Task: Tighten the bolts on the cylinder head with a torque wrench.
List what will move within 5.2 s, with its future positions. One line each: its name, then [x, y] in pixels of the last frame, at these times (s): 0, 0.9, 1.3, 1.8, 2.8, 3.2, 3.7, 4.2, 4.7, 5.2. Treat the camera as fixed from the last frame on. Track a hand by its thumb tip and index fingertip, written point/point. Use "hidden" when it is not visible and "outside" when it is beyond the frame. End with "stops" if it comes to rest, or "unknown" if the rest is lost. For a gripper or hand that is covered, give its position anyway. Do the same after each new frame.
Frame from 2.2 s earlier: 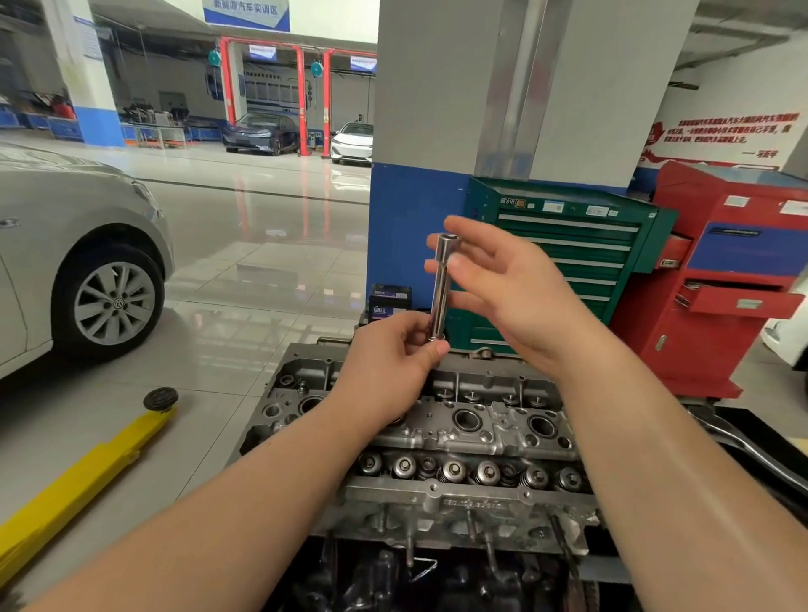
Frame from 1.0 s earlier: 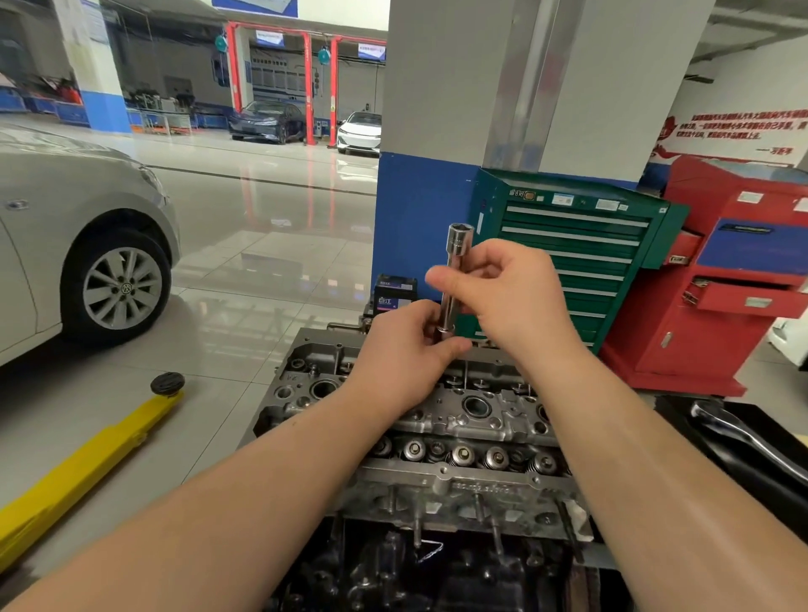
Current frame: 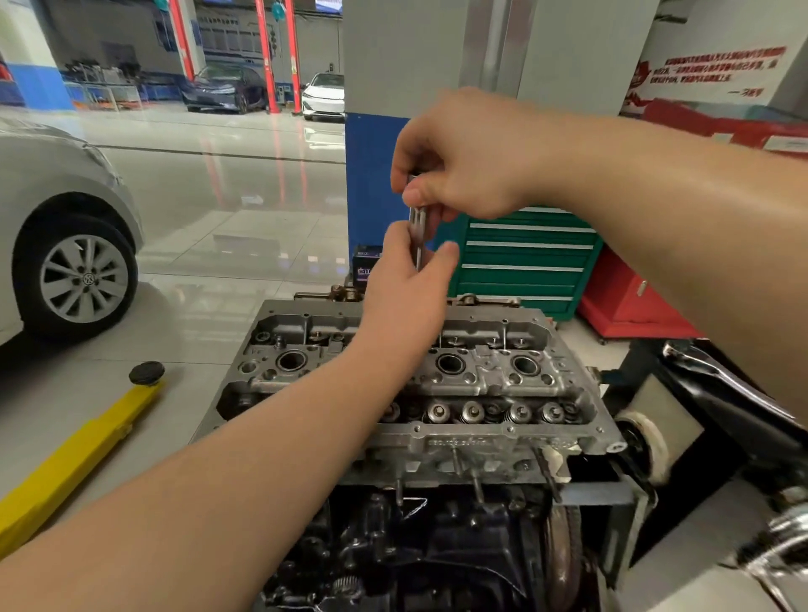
chrome socket extension with black bit: [417, 252] [417, 246] [413, 240] [425, 246] [412, 204] [353, 216] [330, 237] [341, 241] [324, 242] [339, 242]
left hand: [450, 244]/[439, 246] [432, 251]/[433, 272] [412, 253]/[423, 268] [408, 271]/[422, 277] [437, 236]/[428, 235] [372, 235]/[376, 233] [345, 253]/[351, 246] [345, 270]/[353, 255] [350, 293]/[333, 269] [351, 303]/[333, 277]
right hand: [403, 193]/[403, 196] [399, 179]/[414, 182] [385, 180]/[401, 192] [368, 170]/[429, 188] [373, 71]/[387, 112] [338, 136]/[333, 110] [314, 163]/[307, 138] [327, 175]/[329, 128] [297, 234]/[309, 214] [311, 244]/[327, 239]

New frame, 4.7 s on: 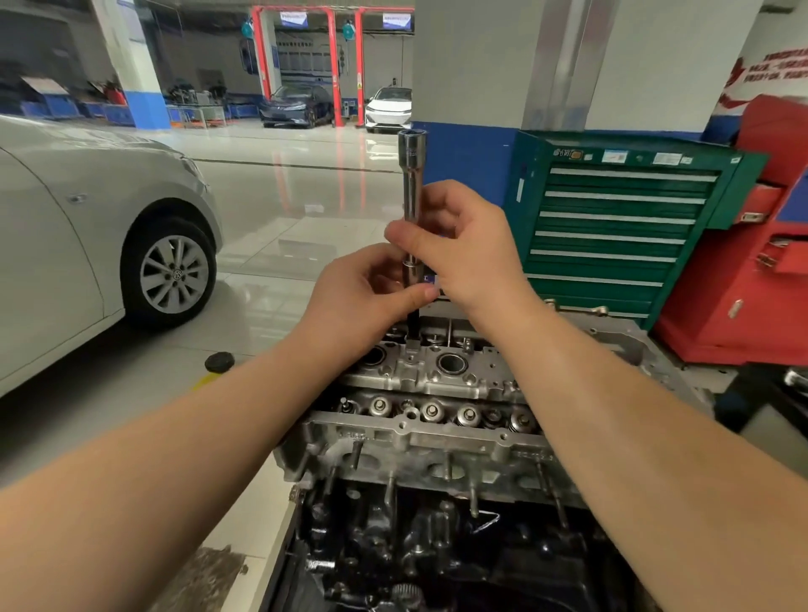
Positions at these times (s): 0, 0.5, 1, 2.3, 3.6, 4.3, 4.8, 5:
chrome socket extension with black bit: [413, 237] [427, 238] [424, 239] [417, 238] [417, 240] [418, 238] [424, 220] [428, 212]
left hand: [433, 290]/[416, 266] [434, 300]/[416, 274] [429, 294]/[420, 275] [437, 290]/[420, 276] [422, 279]/[427, 269] [437, 286]/[414, 281] [448, 223]/[443, 231] [449, 209]/[433, 241]
right hand: [390, 227]/[402, 208] [400, 239]/[415, 235] [409, 236]/[409, 225] [406, 242]/[412, 235] [428, 196]/[423, 160] [392, 163]/[420, 160] [406, 131]/[436, 155] [414, 139]/[447, 157]

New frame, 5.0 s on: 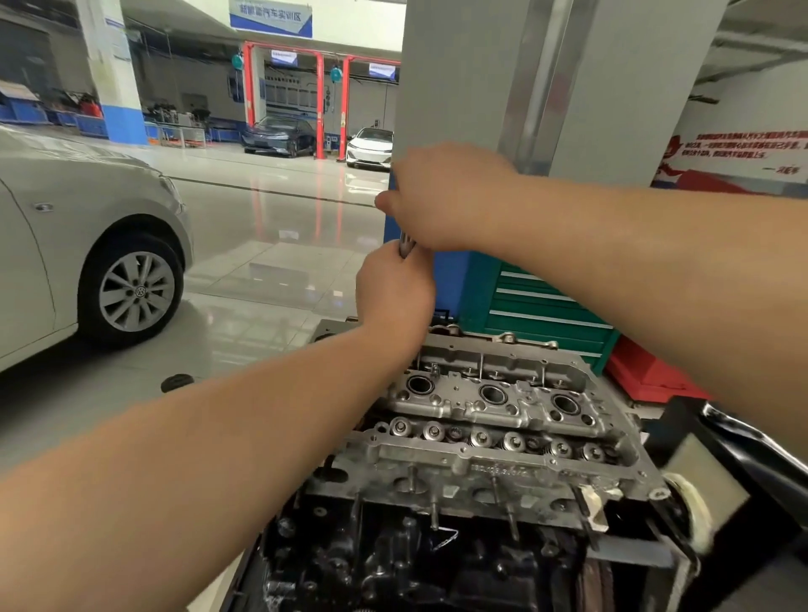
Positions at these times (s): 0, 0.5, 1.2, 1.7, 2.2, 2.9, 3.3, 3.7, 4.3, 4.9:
chrome socket extension with black bit: [405, 250] [400, 257] [397, 254] [410, 255] [402, 275] [398, 274] [398, 268] [407, 273] stops
ratchet wrench with red and black handle: [770, 442] [770, 442] [770, 442] [770, 442] [770, 442] [770, 442] [770, 442] [770, 442] outside outside
left hand: [424, 249]/[408, 275] [428, 238]/[412, 282] [420, 237]/[411, 276] [434, 251]/[418, 286] [439, 269]/[407, 296] [437, 271]/[410, 298] [410, 271]/[419, 291] [444, 277]/[404, 295] [557, 293]/[570, 255] [486, 289]/[490, 268]
right hand: [397, 189]/[424, 206] [399, 203]/[422, 215] [393, 197]/[417, 209] [403, 200]/[429, 213] [396, 213]/[399, 211] [389, 197]/[394, 209] [380, 201]/[410, 225] [623, 329]/[626, 321] [716, 421]/[746, 407] [697, 336]/[692, 355]

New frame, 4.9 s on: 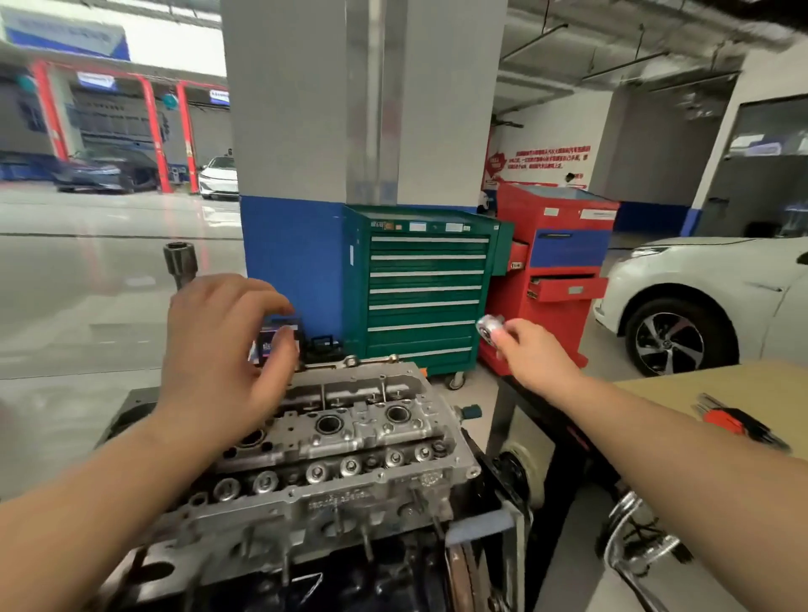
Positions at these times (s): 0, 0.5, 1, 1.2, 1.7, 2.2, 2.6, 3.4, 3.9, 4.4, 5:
chrome socket extension with black bit: [193, 322] [206, 316] [202, 315] [204, 319] [206, 318] [190, 318] [192, 315] [212, 317] [209, 320] [195, 328] [194, 331]
ratchet wrench with red and black handle: [549, 366] [208, 279] [97, 231] [47, 223] [71, 191] [110, 207] [158, 220] [90, 238] [105, 246] [160, 257] [159, 208]
left hand: [284, 328]/[286, 307] [171, 272]/[215, 289] [164, 262]/[228, 301] [159, 264]/[230, 300] [172, 264]/[231, 304] [163, 261]/[215, 302] [173, 264]/[218, 305] [192, 268]/[227, 314] [189, 267]/[234, 306] [214, 164]/[234, 215] [189, 200]/[195, 219]
right hand: [494, 327]/[496, 343] [221, 185]/[240, 239] [162, 177]/[213, 235] [160, 182]/[212, 244] [156, 196]/[177, 246] [145, 186]/[177, 244] [160, 183]/[205, 236] [181, 192]/[194, 230] [179, 195]/[226, 255] [203, 219]/[227, 266] [276, 215]/[253, 230]

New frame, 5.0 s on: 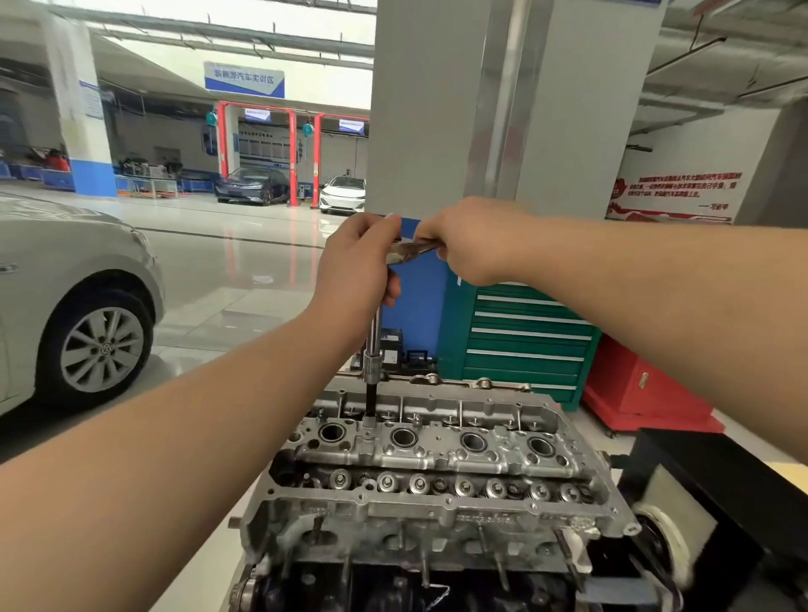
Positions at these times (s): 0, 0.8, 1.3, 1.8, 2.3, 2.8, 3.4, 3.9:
ratchet wrench with red and black handle: [454, 242] [488, 256] [497, 263] [502, 273] [513, 268] [517, 263] [516, 264] [466, 246]
left hand: [394, 225]/[396, 242] [454, 225]/[435, 237] [453, 215]/[413, 262] [458, 227]/[439, 272] [451, 226]/[422, 264] [449, 217]/[423, 247] [412, 285]/[397, 299] [431, 282]/[405, 308]
right hand: [453, 241]/[429, 252] [457, 274]/[463, 269] [486, 262]/[488, 264] [501, 294]/[546, 292] [522, 283]/[531, 258] [618, 206]/[595, 239] [470, 238]/[472, 237] [456, 225]/[463, 232]

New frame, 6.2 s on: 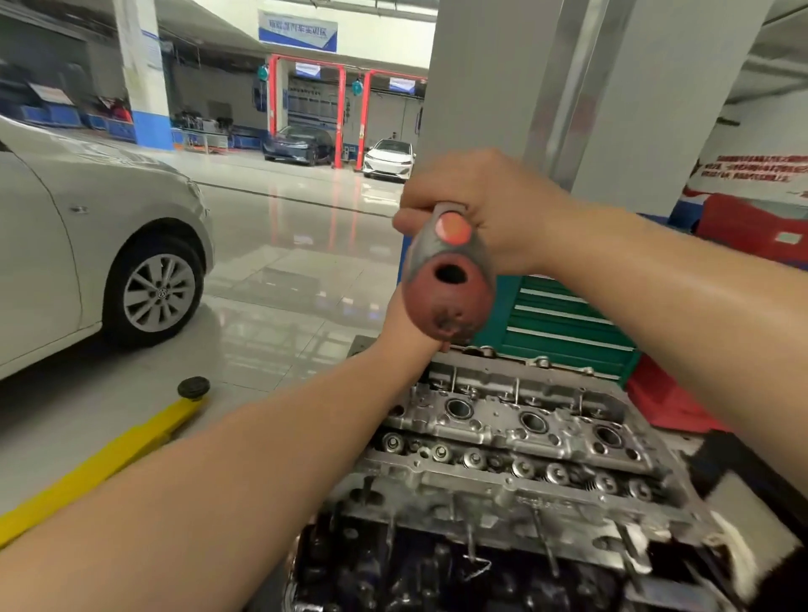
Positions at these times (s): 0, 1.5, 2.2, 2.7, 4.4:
ratchet wrench with red and black handle: [448, 225] [600, 225] [527, 247] [607, 229] [476, 251]
left hand: [452, 293]/[451, 300] [477, 294]/[444, 312] [470, 290]/[452, 319] [487, 279]/[455, 321] [465, 310]/[448, 340]
right hand: [412, 215]/[425, 225] [462, 180]/[442, 205] [436, 190]/[429, 208] [515, 174]/[477, 196] [417, 195]/[413, 214]

